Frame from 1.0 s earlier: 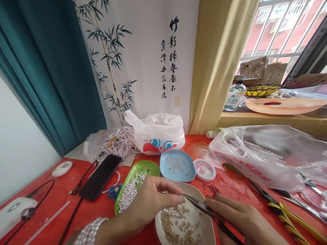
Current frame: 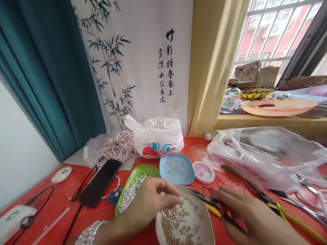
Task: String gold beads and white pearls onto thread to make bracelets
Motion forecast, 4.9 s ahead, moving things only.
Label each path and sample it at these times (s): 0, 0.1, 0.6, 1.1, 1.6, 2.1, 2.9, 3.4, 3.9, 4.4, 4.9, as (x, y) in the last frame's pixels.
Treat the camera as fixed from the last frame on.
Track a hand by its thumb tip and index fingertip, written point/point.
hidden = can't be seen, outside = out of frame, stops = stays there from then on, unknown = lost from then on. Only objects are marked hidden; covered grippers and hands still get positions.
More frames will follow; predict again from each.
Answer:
small black-handled pliers: (214, 203) (223, 198) (220, 197) (223, 200) stops
pearl and gold bead bracelet: (174, 214) (168, 218) (178, 218) (185, 233) (198, 239) (194, 234) (190, 237) (191, 240) (191, 244) outside outside
left hand: (183, 201)/(180, 199) (185, 201)/(180, 199) (179, 190)/(183, 195) (176, 191)/(188, 188) (191, 220)/(189, 198) (194, 225)/(188, 208) (188, 228)/(189, 231) (189, 240)/(190, 236) (191, 237)/(192, 237) (186, 228)/(189, 231) (183, 234)/(185, 236)
right hand: (227, 215)/(207, 202) (232, 208)/(222, 204) (211, 199)/(207, 200) (191, 219)/(192, 217) (191, 206)/(186, 223) (192, 207)/(197, 234) (193, 220)/(199, 241) (202, 226)/(207, 236) (194, 219)/(188, 228) (184, 235)/(184, 230) (191, 234)/outside

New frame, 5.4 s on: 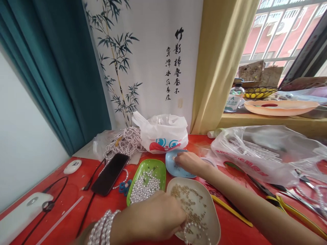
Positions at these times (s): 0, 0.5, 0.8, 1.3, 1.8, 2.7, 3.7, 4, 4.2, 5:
pearl and gold bead bracelet: (197, 231) (190, 227) (192, 228) (195, 230) stops
left hand: (181, 222)/(178, 230) (170, 228)/(168, 232) (172, 235)/(167, 239) (152, 173)/(156, 175) (155, 174)/(158, 175) (186, 176)/(186, 176) (193, 192)/(190, 192) (189, 180)/(188, 184) (190, 182)/(190, 182) (196, 191)/(191, 189)
right hand: (174, 159)/(175, 160) (174, 170)/(174, 167) (180, 163)/(179, 166) (186, 164)/(185, 167) (187, 164)/(186, 168) (187, 174)/(188, 179) (195, 189)/(193, 195) (197, 185)/(197, 192) (199, 187)/(197, 191) (199, 191)/(197, 198)

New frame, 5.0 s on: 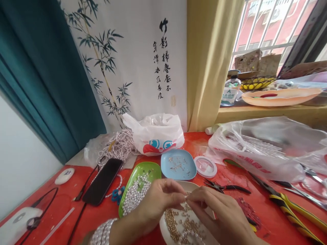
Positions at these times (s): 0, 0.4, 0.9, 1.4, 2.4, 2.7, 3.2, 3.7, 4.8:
pearl and gold bead bracelet: (192, 238) (192, 238) outside outside (188, 227) (189, 221) stops
left hand: (189, 197)/(185, 195) (187, 194)/(191, 195) outside outside (187, 210)/(187, 207) (188, 200)/(185, 201) (185, 195)/(181, 200) (186, 195)/(183, 202) (186, 199)/(185, 203)
right hand: (192, 198)/(190, 206) (191, 197)/(181, 193) (195, 216)/(195, 224) outside (196, 243)/outside (193, 220)/(194, 221) (186, 218)/(189, 218) (186, 216)/(189, 216) (185, 213)/(189, 215)

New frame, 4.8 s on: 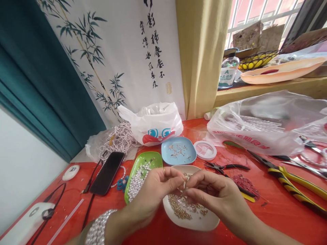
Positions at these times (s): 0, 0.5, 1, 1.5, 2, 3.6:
small black-handled pliers: (224, 169) (224, 169) (224, 169) (224, 169) (224, 169) (203, 186)
pearl and gold bead bracelet: (188, 197) (185, 195) (174, 220) (197, 241) (190, 225) (163, 198)
left hand: (186, 178)/(185, 183) (188, 184)/(190, 181) (191, 195)/(193, 195) (214, 231)/(209, 233) (207, 211)/(205, 220) (177, 173)/(178, 171)
right hand: (184, 191)/(189, 192) (190, 187)/(192, 189) (189, 196)/(187, 188) (208, 224)/(206, 219) (210, 200)/(210, 205) (202, 186)/(190, 187)

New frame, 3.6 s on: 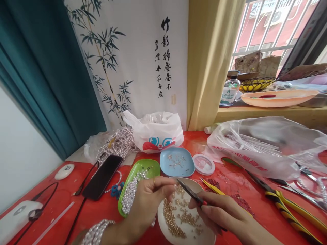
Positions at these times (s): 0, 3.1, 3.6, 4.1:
pearl and gold bead bracelet: (159, 210) (157, 220) (157, 223) (167, 199)
left hand: (175, 185)/(176, 183) (179, 183)/(181, 191) (177, 185)/(179, 199) (177, 189)/(177, 180)

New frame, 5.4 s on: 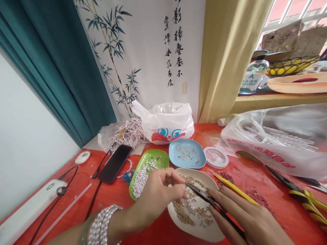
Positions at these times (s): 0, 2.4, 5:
pearl and gold bead bracelet: (188, 199) (188, 198) (179, 184)
left hand: (186, 188)/(184, 187) (188, 187)/(189, 187) (176, 166)/(179, 169)

